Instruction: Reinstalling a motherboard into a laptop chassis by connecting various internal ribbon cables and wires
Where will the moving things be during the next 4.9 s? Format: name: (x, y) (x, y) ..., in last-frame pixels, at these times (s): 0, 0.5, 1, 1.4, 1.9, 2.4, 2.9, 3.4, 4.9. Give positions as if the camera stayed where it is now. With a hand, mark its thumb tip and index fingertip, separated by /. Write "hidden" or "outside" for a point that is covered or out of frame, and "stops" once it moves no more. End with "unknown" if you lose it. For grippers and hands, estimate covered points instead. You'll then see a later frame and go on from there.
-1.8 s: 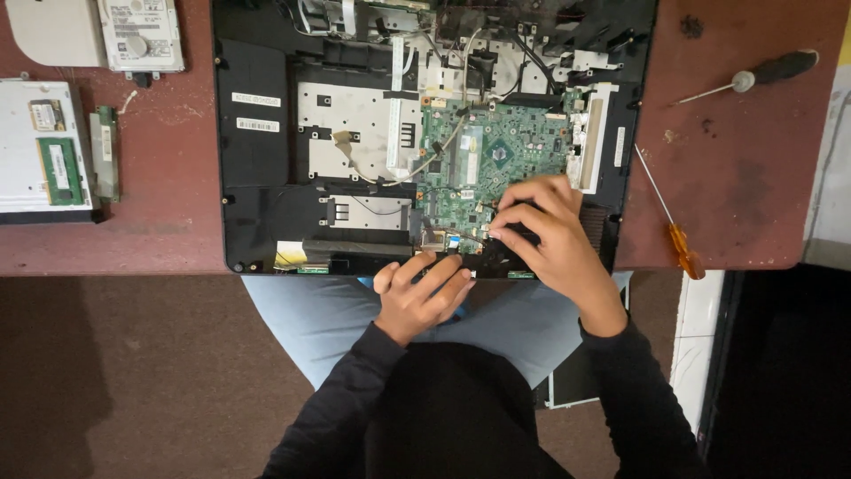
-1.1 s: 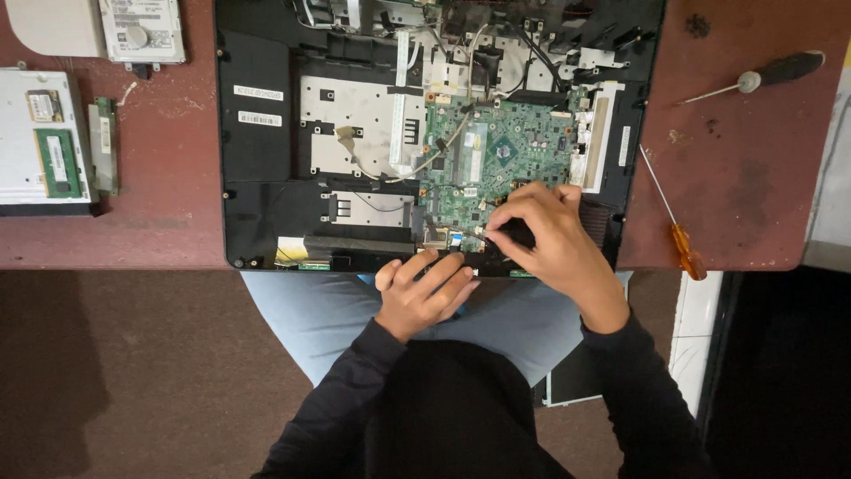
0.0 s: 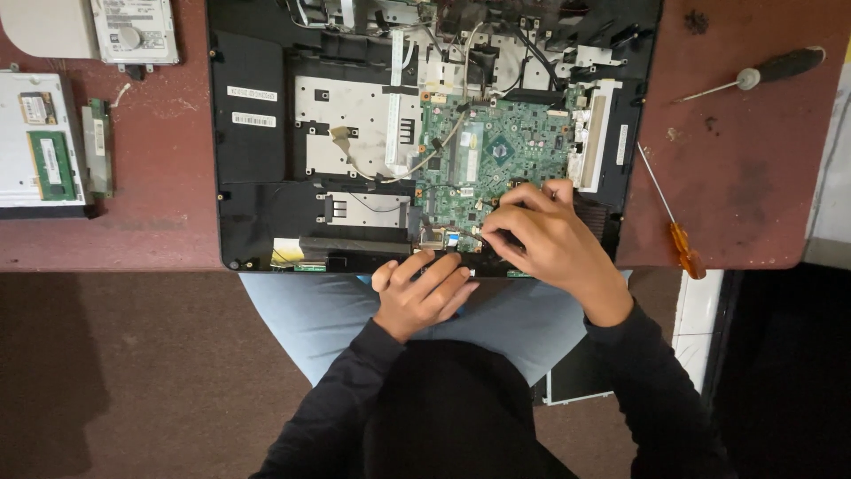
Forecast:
left hand: (473, 282)/(467, 272) (472, 282)/(466, 271) (472, 281)/(466, 271) (471, 280)/(464, 270) (483, 296)/(468, 275) (485, 297)/(468, 274) (486, 298)/(468, 273) (475, 283)/(461, 260) (467, 219)/(474, 201)
right hand: (489, 222)/(495, 234) (486, 220)/(495, 239) (482, 223)/(505, 243) (488, 222)/(509, 247) (485, 224)/(505, 249) (487, 225)/(506, 247) (485, 229)/(510, 246) (495, 204)/(491, 203) (496, 200)/(492, 189)

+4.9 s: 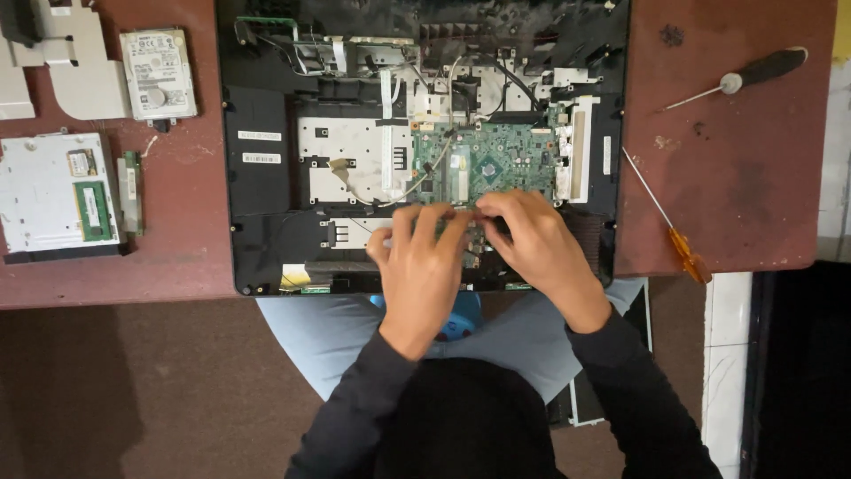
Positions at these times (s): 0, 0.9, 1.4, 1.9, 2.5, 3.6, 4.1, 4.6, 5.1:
left hand: (459, 236)/(463, 219) (462, 221)/(462, 225) (460, 220)/(458, 228) (463, 221)/(462, 224) (466, 216)/(465, 224) (448, 230)/(456, 221) (459, 225)/(461, 225) (464, 231)/(462, 227) (466, 229)/(464, 229)

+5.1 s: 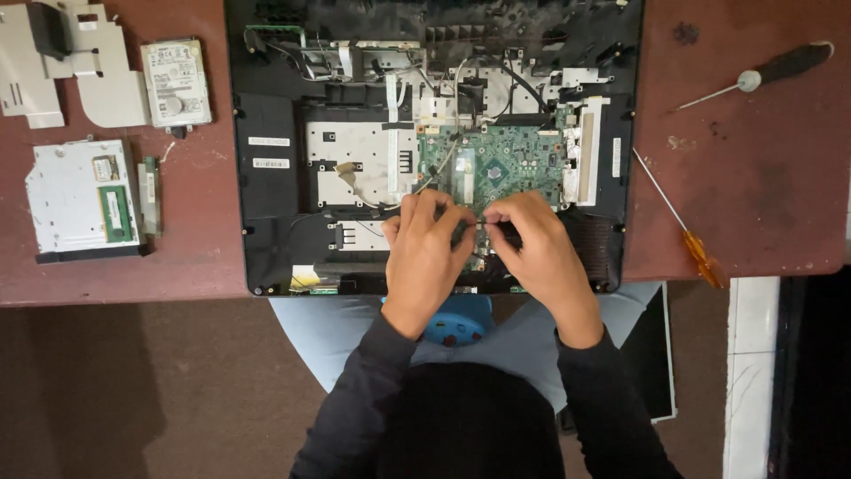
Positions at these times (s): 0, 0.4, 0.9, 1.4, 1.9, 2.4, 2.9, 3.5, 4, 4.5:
left hand: (468, 229)/(466, 229) (468, 233)/(466, 227) (453, 233)/(464, 226) (453, 236)/(467, 222) (455, 244)/(471, 227) (454, 239)/(473, 228) (451, 235)/(465, 197) (461, 235)/(456, 185) stops
right hand: (488, 224)/(487, 219) (483, 231)/(481, 215) (485, 234)/(481, 204) (488, 236)/(488, 201) (515, 235)/(511, 211) (494, 263)/(498, 246) stops

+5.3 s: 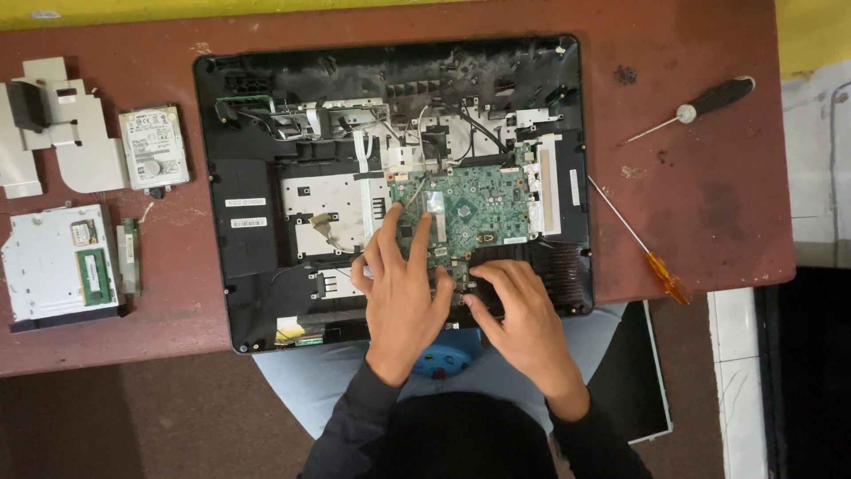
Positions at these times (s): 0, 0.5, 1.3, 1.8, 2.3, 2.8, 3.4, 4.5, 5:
right hand: (467, 294)/(469, 274) (466, 296)/(468, 272) (466, 298)/(467, 276) (464, 295)/(467, 275) (464, 295)/(467, 274) (465, 295)/(468, 274) (473, 282)/(471, 259) (483, 104)/(477, 95) (478, 81)/(475, 64)

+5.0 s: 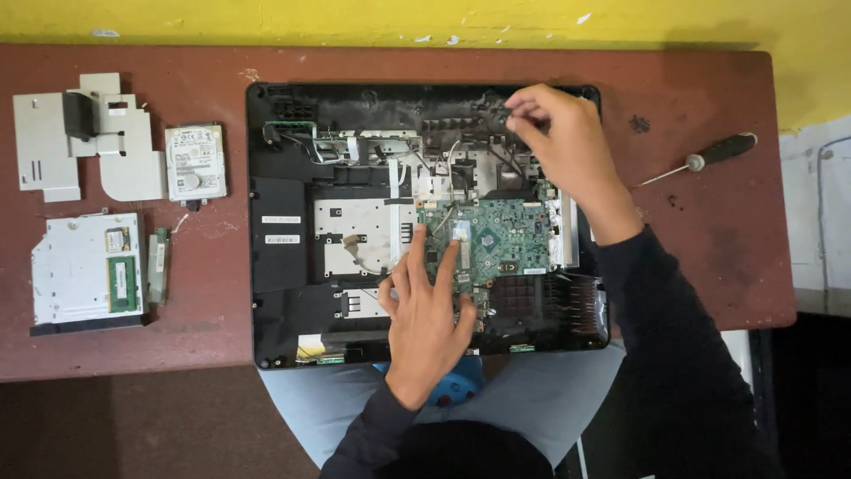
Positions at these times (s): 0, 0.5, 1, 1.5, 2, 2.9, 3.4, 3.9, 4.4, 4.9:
grey cable with taped connector: (440, 225) (440, 225) (440, 225) (440, 225) (440, 225) (440, 225) (440, 225) (407, 233) (399, 233) (397, 233)
long black cable with white plug: (513, 166) (517, 168) (522, 170) (551, 175) (560, 179) (571, 183) (564, 202) stops
left hand: (462, 293)/(456, 247) (460, 300)/(457, 248) (459, 297)/(458, 247) (460, 297)/(458, 248) (459, 298)/(458, 249) (459, 294)/(449, 252) (451, 291)/(439, 251) (435, 291)/(391, 255) (397, 293)/(346, 257) (402, 293)/(350, 261)
right hand: (509, 122)/(507, 106) (526, 137)/(519, 122) (544, 141)/(541, 135) (578, 136)/(576, 131) (576, 150)/(578, 139) (607, 266)/(614, 243) (593, 282)/(583, 280) (597, 282)/(591, 281) (593, 283)/(586, 276) (583, 286)/(587, 275)

